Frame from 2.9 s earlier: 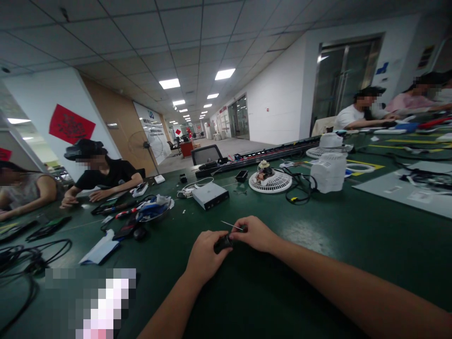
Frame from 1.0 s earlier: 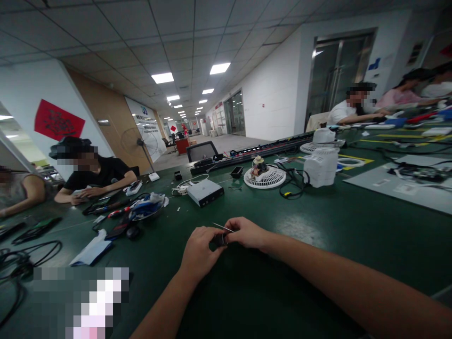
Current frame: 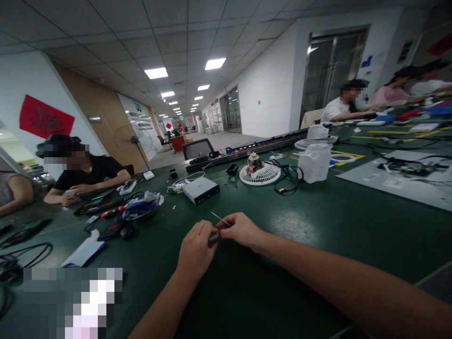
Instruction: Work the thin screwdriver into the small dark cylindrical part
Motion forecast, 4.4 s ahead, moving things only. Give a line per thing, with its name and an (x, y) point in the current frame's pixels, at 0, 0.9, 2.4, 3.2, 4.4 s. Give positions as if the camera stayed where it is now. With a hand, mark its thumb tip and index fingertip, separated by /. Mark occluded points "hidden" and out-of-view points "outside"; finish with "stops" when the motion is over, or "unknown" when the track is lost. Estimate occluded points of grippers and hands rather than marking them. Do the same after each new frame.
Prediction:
small dark cylindrical part: (213, 238) (212, 237) (209, 236) (200, 230) (215, 234)
left hand: (212, 239)/(217, 235) (219, 241)/(220, 235) (211, 239)/(212, 233) (204, 230)/(202, 222) (220, 239)/(220, 225)
right hand: (217, 236)/(216, 229) (216, 239)/(219, 233) (227, 229)/(223, 230) (220, 241)/(221, 234) (219, 231)/(220, 231)

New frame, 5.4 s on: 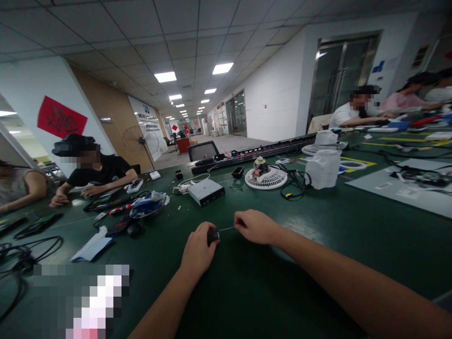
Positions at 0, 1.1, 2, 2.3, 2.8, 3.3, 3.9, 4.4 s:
left hand: (216, 240)/(216, 230) (214, 239)/(212, 231) (225, 245)/(223, 232) (225, 246)/(224, 234) (225, 247)/(225, 235) (215, 238)/(213, 230) (215, 242)/(218, 234) (217, 243)/(221, 234)
right hand: (238, 227)/(237, 228) (224, 237)/(231, 228) (224, 236)/(226, 232) (222, 240)/(229, 239) (226, 240)/(230, 240) (234, 231)/(233, 230) (235, 232)/(231, 233) (234, 234)/(232, 236)

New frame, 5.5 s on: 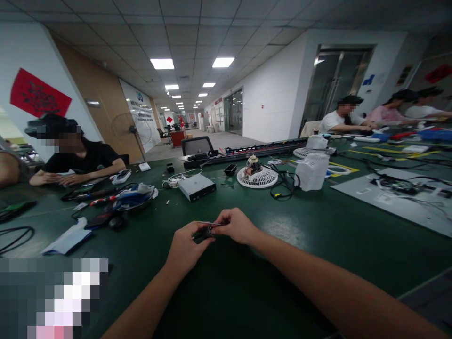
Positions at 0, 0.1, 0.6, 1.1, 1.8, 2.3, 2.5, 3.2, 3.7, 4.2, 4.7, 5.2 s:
thin screwdriver: (215, 225) (217, 215) (212, 218) (216, 221) (218, 226) (218, 227) (218, 227) (220, 227) (209, 227) (213, 219) (214, 225) (214, 224)
small dark cylindrical part: (203, 234) (205, 234) (201, 229) (196, 230) (198, 232) (198, 233) (197, 231) (199, 231) (191, 229) (200, 231) (201, 234) (203, 235)
left hand: (212, 239)/(212, 225) (212, 240)/(214, 225) (205, 233)/(207, 224) (200, 233)/(201, 229) (201, 235)/(202, 230) (201, 234)/(203, 230) (200, 233)/(203, 230) (195, 232)/(205, 225) (191, 230)/(195, 219) (205, 237)/(209, 224) (209, 241)/(214, 228) (209, 242)/(215, 228)
right hand: (211, 234)/(214, 229) (211, 234)/(216, 228) (214, 224)/(214, 221) (220, 225)/(214, 222) (221, 227)/(217, 227) (220, 229)/(219, 230) (220, 228)/(218, 227) (222, 223)/(226, 228) (207, 230)/(204, 226) (211, 227)/(209, 225) (211, 234)/(212, 231) (212, 234)/(212, 232)

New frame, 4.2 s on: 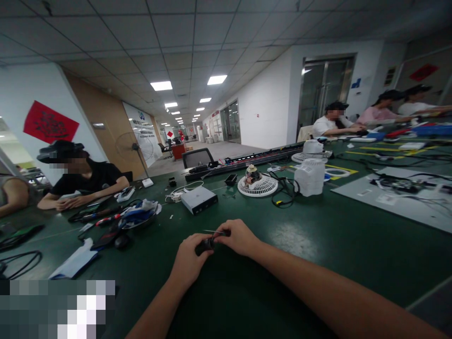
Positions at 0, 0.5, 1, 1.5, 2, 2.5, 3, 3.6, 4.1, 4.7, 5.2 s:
thin screwdriver: (217, 232) (218, 238) (218, 238) (219, 234) (221, 238) (220, 238) (220, 240) (216, 234) (216, 238) (218, 231) (220, 235)
left hand: (210, 251)/(213, 238) (214, 256)/(218, 241) (214, 256)/(218, 241) (201, 245)/(202, 237) (204, 248)/(208, 241) (203, 247)/(206, 241) (202, 248)/(209, 239) (195, 246)/(204, 236) (203, 245)/(206, 233) (212, 249)/(214, 235) (215, 251)/(217, 238)
right hand: (215, 241)/(213, 239) (215, 248)/(216, 245) (216, 248)/(216, 246) (226, 235)/(219, 235) (225, 239)/(218, 240) (222, 237)/(216, 236) (222, 236)/(216, 238) (218, 236)/(217, 239) (218, 240)/(214, 239) stops

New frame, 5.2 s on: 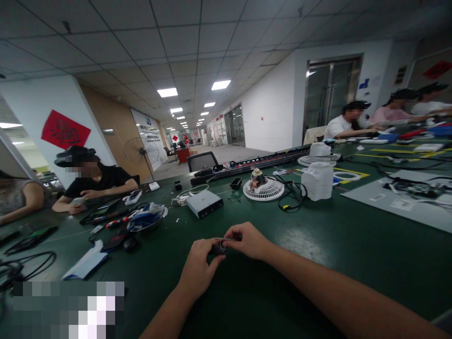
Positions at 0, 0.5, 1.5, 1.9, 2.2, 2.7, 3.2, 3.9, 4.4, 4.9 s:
thin screwdriver: (226, 239) (227, 242) (226, 243) (224, 250) (223, 247) (222, 247) (226, 238) (228, 247) (228, 250) (229, 233)
small dark cylindrical part: (218, 249) (216, 248) (214, 253) (215, 256) (214, 254) (214, 254) (206, 247) (209, 252) (210, 252) (206, 250)
small dark round cap: hidden hidden hidden hidden hidden hidden (211, 246) (215, 252) (215, 252) (223, 254)
left hand: (222, 256)/(223, 242) (221, 256)/(221, 241) (219, 258)/(220, 248) (222, 260)/(219, 251) (220, 260)/(219, 251) (219, 260)/(220, 252) (211, 251)/(212, 243) (212, 255)/(214, 248) (212, 255)/(216, 249) (208, 253)/(211, 243)
right hand: (223, 244)/(223, 243) (224, 248)/(220, 247) (224, 248)/(223, 247) (222, 255)/(220, 256) (221, 254)/(221, 257) (221, 254)/(222, 253) (232, 241)/(227, 239) (232, 248)/(227, 247) (232, 251)/(227, 249) (227, 242)/(229, 243)

